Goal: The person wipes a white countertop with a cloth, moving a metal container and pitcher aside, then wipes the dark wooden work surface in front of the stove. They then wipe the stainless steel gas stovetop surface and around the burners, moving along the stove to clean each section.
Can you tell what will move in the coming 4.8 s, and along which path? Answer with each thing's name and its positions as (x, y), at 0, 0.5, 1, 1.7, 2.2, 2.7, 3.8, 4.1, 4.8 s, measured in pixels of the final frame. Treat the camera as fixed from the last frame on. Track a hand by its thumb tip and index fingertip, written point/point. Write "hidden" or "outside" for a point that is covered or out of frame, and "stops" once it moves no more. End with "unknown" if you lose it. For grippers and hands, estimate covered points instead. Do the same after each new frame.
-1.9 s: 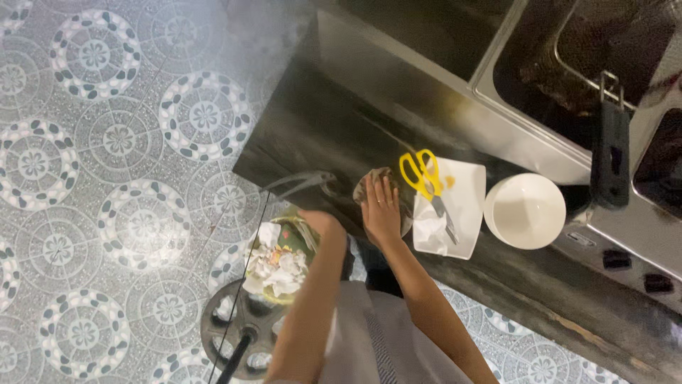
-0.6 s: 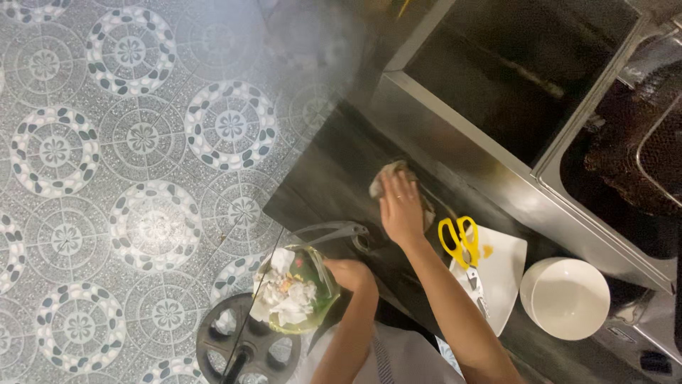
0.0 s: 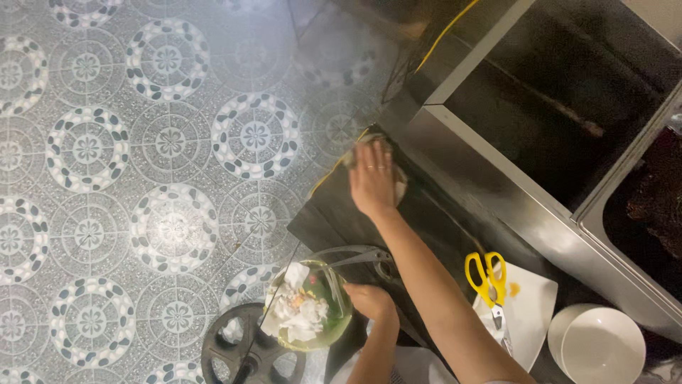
grey-brown wiping cloth: (375, 160) (404, 212) (371, 168) (393, 159) (406, 209) (440, 242) (446, 274) (442, 281) (430, 346)
left hand: (344, 281)/(340, 276) (344, 282)/(343, 277) (343, 282)/(337, 275) (345, 286)/(344, 280) (342, 284)/(348, 280) (343, 279)/(341, 275) (338, 282)/(343, 280) (336, 277)/(341, 275) (352, 291)/(343, 291)
right hand: (348, 165)/(357, 138) (385, 222)/(383, 195) (342, 171)/(346, 142) (365, 164)/(372, 133) (383, 221)/(378, 191) (417, 250)/(430, 221) (423, 273)/(443, 253) (420, 283)/(438, 261) (414, 352)/(422, 332)

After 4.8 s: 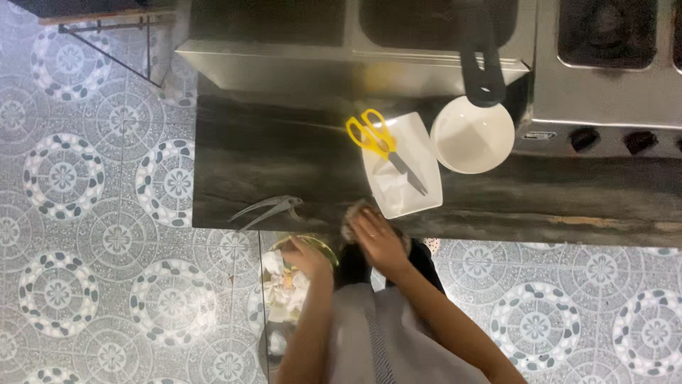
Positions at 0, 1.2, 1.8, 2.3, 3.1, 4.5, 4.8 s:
grey-brown wiping cloth: (368, 224) (413, 201) (484, 198) (490, 214) (499, 223) (541, 195) (570, 218)
white rectangular dish with napkin: (402, 165) (355, 156) (349, 155) stops
yellow-handled scissors: (387, 151) (340, 138) (334, 138) stops
left hand: (296, 231)/(294, 239) (328, 195)/(331, 193) (364, 220)/(375, 232) (404, 222)/(402, 220) (448, 255)/(442, 211) (488, 218)/(481, 193) (490, 218)/(485, 195)
right hand: (360, 238)/(352, 217) (388, 208)/(389, 184) (464, 194)/(486, 175) (484, 219)/(485, 202) (498, 237)/(496, 207) (522, 193)/(543, 171) (550, 229)/(564, 208)

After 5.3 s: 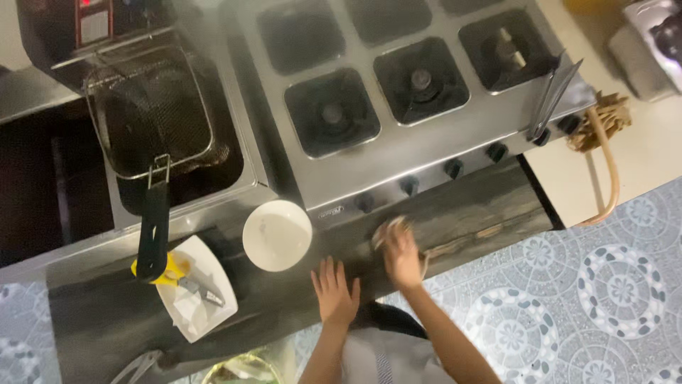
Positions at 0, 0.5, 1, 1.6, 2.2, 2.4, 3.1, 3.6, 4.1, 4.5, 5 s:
grey-brown wiping cloth: (396, 240) (417, 193) (392, 131) (395, 137) (370, 98) (365, 79) (379, 87) (360, 68) (349, 64) (344, 67) (372, 90)
left hand: (355, 280)/(338, 263) (369, 242)/(356, 223) (359, 164)/(330, 150) (351, 161)/(321, 145) (332, 156)/(308, 147) (352, 146)/(328, 135) stops
right hand: (388, 252)/(385, 237) (413, 183)/(422, 170) (384, 136)/(377, 116) (388, 147)/(377, 134) (367, 102)/(360, 89) (364, 83)/(353, 71) (373, 98)/(359, 83) (352, 77)/(342, 71) (331, 60)/(328, 59) (324, 63)/(326, 65) (361, 95)/(366, 96)

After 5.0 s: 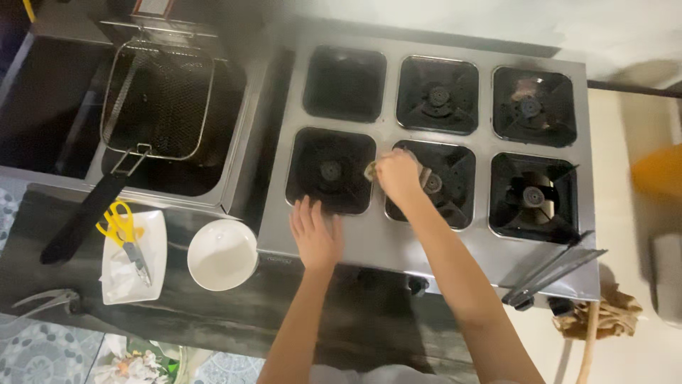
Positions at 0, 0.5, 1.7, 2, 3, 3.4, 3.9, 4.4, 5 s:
grey-brown wiping cloth: (392, 171) (383, 217) (364, 236) (329, 231) (364, 230) (440, 242) (456, 245) (411, 250) (468, 261)
left hand: (336, 217)/(316, 201) (321, 220)/(310, 205) (294, 231)/(290, 215) (296, 227)/(286, 215) (292, 230)/(288, 217) (293, 232)/(289, 218) (293, 231)/(289, 218) (341, 237)/(339, 218) (374, 251)/(373, 234)
right hand: (380, 170)/(384, 173) (364, 222)/(363, 221) (351, 226)/(355, 225) (307, 225)/(307, 221) (354, 225)/(355, 228) (435, 235)/(437, 235) (452, 234)/(454, 236) (396, 237)/(398, 237) (462, 242)/(465, 244)

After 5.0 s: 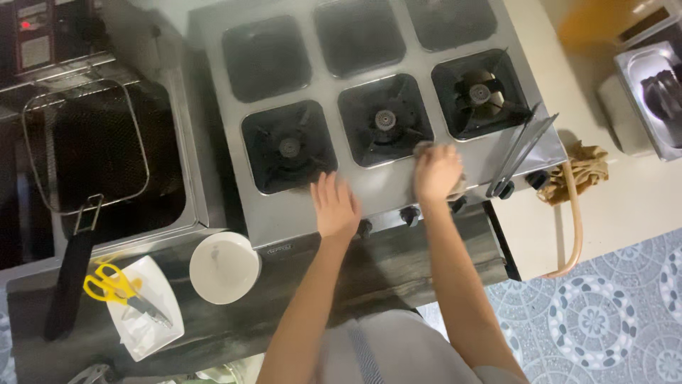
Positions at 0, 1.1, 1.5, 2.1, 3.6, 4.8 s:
grey-brown wiping cloth: (438, 169) (406, 187) (435, 163) (310, 200) (293, 174) (253, 118)
left hand: (352, 196)/(344, 181) (353, 195)/(339, 178) (349, 189)/(328, 171) (261, 202)/(245, 194) (264, 202)/(248, 198) (277, 206)/(265, 193)
right hand: (426, 155)/(429, 155) (382, 180)/(388, 176) (415, 152)/(419, 147) (290, 210)/(284, 200) (267, 196)/(265, 194) (240, 117)/(238, 117)

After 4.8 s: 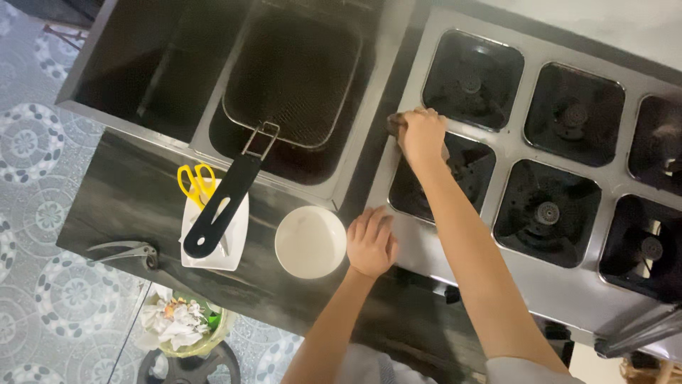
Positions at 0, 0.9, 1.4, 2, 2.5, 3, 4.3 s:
grey-brown wiping cloth: (413, 132) (412, 151) (416, 131) (407, 170) (402, 179) (402, 208) (402, 228)
left hand: (392, 234)/(389, 216) (391, 236)/(389, 218) (393, 239)/(389, 220) (394, 238)/(392, 220) (387, 265)/(389, 254) (389, 279)/(389, 264) (392, 280)/(386, 276)
right hand: (403, 124)/(400, 122) (396, 141)/(398, 143) (403, 115)/(404, 116) (385, 170)/(386, 170) (376, 197)/(375, 197) (378, 214)/(377, 211) (375, 228)/(378, 228)

